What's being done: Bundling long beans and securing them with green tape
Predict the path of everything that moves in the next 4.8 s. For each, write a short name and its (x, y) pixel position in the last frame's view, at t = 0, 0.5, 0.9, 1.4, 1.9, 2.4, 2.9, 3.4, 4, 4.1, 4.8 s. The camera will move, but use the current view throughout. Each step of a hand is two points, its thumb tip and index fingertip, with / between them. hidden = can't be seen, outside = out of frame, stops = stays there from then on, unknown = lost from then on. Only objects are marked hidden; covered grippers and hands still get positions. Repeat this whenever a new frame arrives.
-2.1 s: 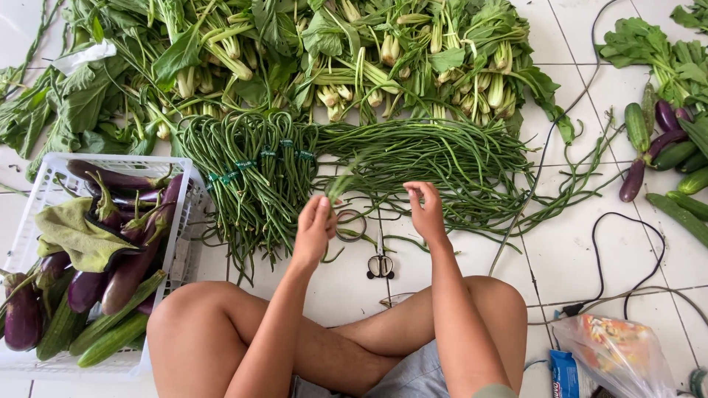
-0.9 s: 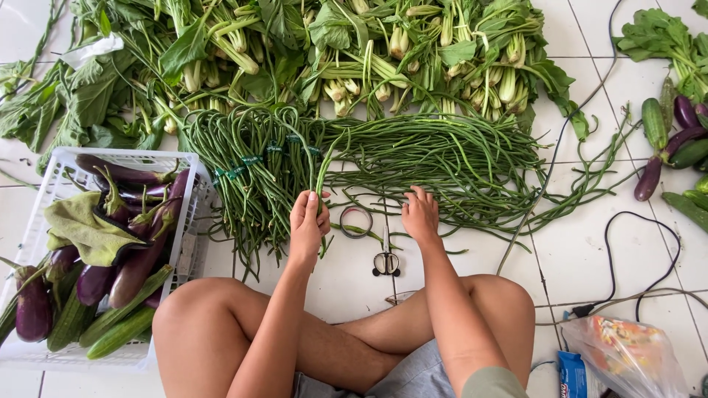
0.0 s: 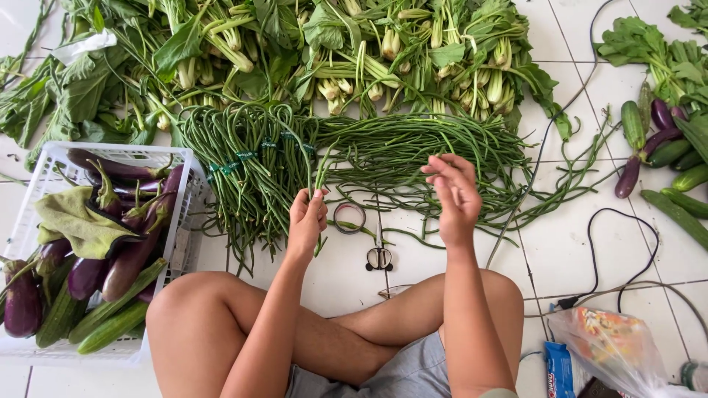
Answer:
bunch of long beans: (316, 186) (336, 192) (365, 210) (309, 182) (308, 184) (304, 183) (347, 189) (363, 211) (354, 222) (355, 213) (361, 181)
left hand: (317, 191)/(325, 192) (352, 215)/(346, 198) (373, 228)/(367, 226) (320, 192)/(327, 193) (318, 193)/(325, 194) (310, 191)/(317, 193) (343, 202)/(349, 201) (367, 223)/(356, 234) (350, 239)/(345, 227) (345, 230)/(338, 218) (335, 200)/(339, 214)
right hand: (437, 178)/(431, 158) (443, 199)/(412, 180) (463, 177)/(437, 157) (405, 197)/(403, 192) (405, 198)/(400, 194) (422, 178)/(413, 173) (395, 205)/(382, 205) (361, 231)/(373, 178) (374, 234)/(379, 235) (388, 226)/(387, 230) (399, 197)/(391, 209)

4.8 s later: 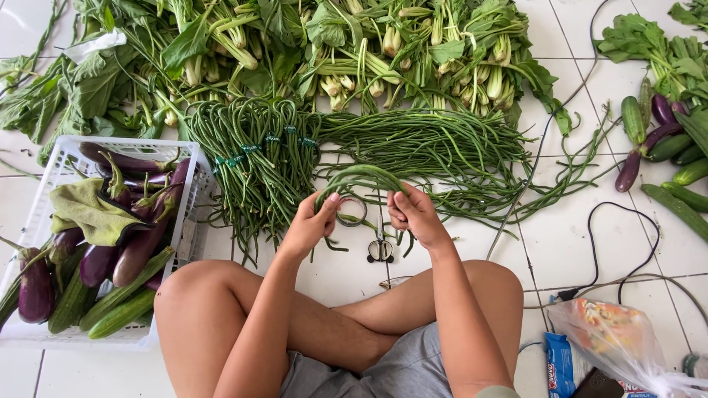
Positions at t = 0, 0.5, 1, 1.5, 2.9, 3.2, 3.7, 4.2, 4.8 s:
bunch of long beans: (361, 177) (349, 175) (349, 181) (350, 192) (321, 204) (308, 203) (308, 201) (313, 205) (315, 206)
left hand: (336, 195)/(340, 209) (337, 193)/(342, 198) (367, 235)/(347, 191) (352, 227)/(346, 209) (343, 210)/(332, 216) (330, 199)/(330, 210) (335, 205)/(328, 209) (340, 207)/(328, 214) (341, 210)/(326, 220)
right hand: (399, 192)/(390, 205) (364, 201)/(364, 217) (356, 202)/(347, 181) (354, 221)/(343, 199) (380, 212)/(368, 202) (377, 208)/(366, 198) (365, 212)/(355, 207) (370, 206)/(362, 198) (366, 206)/(357, 200)

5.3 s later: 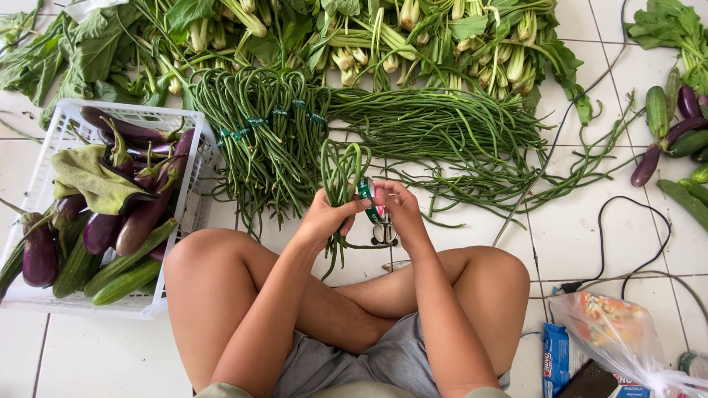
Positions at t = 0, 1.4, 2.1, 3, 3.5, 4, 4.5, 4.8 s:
bunch of long beans: (338, 186) (330, 187) (331, 190) (353, 196) (364, 212) (368, 215) (378, 209) (376, 202)
roll of green tape: (372, 199) (358, 190) (355, 215) (396, 260) (369, 237) (373, 236) (374, 240) (365, 228)
left hand: (371, 203)/(350, 204) (351, 194)/(348, 203) (354, 200)/(344, 210) (356, 219)/(345, 207) (355, 233)/(352, 218) (360, 237)/(360, 218) (370, 215)/(360, 218) (365, 205)/(357, 214)
right hand: (379, 188)/(375, 182) (357, 210)/(360, 212) (359, 218)/(365, 216) (382, 237)/(385, 238) (364, 221)/(365, 222) (366, 213)/(370, 212) (407, 188)/(412, 184) (397, 213)/(393, 213)

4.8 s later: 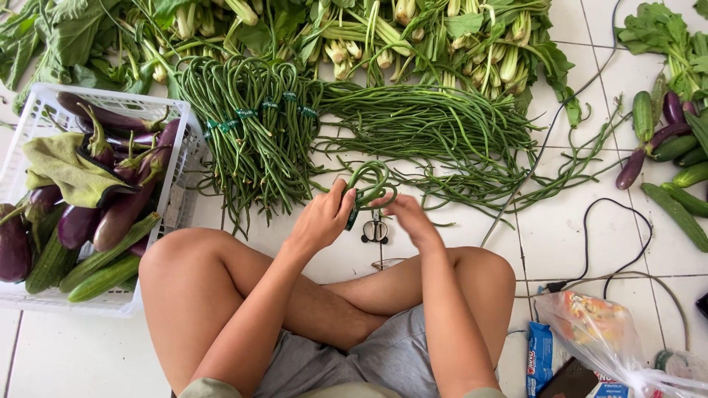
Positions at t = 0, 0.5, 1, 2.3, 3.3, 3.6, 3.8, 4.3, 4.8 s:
bunch of long beans: (363, 188) (378, 204) (392, 216) (334, 181) (343, 177) (354, 174) (362, 182) stops
roll of green tape: (353, 214) (370, 229) (363, 191) (351, 169) (379, 208) stops
left hand: (353, 191)/(344, 201) (368, 204)/(356, 215) (381, 226)/(366, 225) (345, 180)/(336, 193) (343, 189)/(341, 190) (348, 181)/(348, 184) (357, 187)/(356, 194) (362, 191)/(355, 195) (363, 188)/(357, 196)
right hand: (382, 199)/(378, 199) (368, 203)/(367, 209) (357, 171)/(349, 180) (338, 162)/(344, 178) (370, 203)/(363, 211) (376, 207)/(365, 211) (369, 205)/(364, 214) (363, 205)/(362, 214) (365, 201)/(366, 211)

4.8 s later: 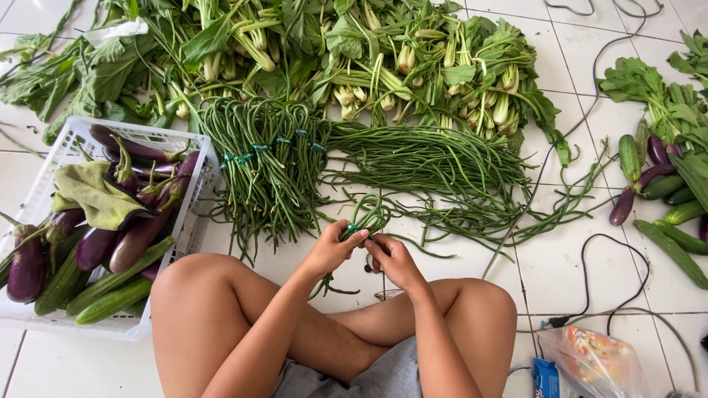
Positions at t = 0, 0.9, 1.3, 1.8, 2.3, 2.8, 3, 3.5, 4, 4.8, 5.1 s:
bunch of long beans: (361, 222) (335, 206) (332, 206) (329, 204) (324, 204) (320, 205) (324, 208) stops
roll of green tape: (377, 245) (351, 226) (343, 229) (344, 225) (338, 224) (344, 219) (350, 224) (355, 224) (357, 219) (365, 233) (362, 243)
black-handled scissors: (370, 264) (378, 252) (385, 256) (388, 253) (369, 251) (357, 254) (351, 257) (351, 257) (348, 254) (353, 248) (378, 239)
left hand: (365, 230)/(359, 238) (344, 216)/(332, 219) (341, 214)/(326, 220) (338, 214)/(324, 219) (332, 212)/(319, 217) (329, 212)/(317, 219) (333, 214)/(323, 222) (336, 215)/(327, 224) (335, 215)/(327, 222) (337, 213)/(331, 221) (335, 211)/(336, 224)
right hand: (367, 242)/(368, 251) (375, 256)/(390, 256) (384, 263)/(393, 271) (380, 251)/(384, 263) (370, 246)/(363, 265) (365, 246)/(353, 269) (359, 248)/(347, 271) (359, 247)/(345, 269) (358, 246)/(344, 268) (361, 244)/(350, 261) (374, 243)/(380, 249)

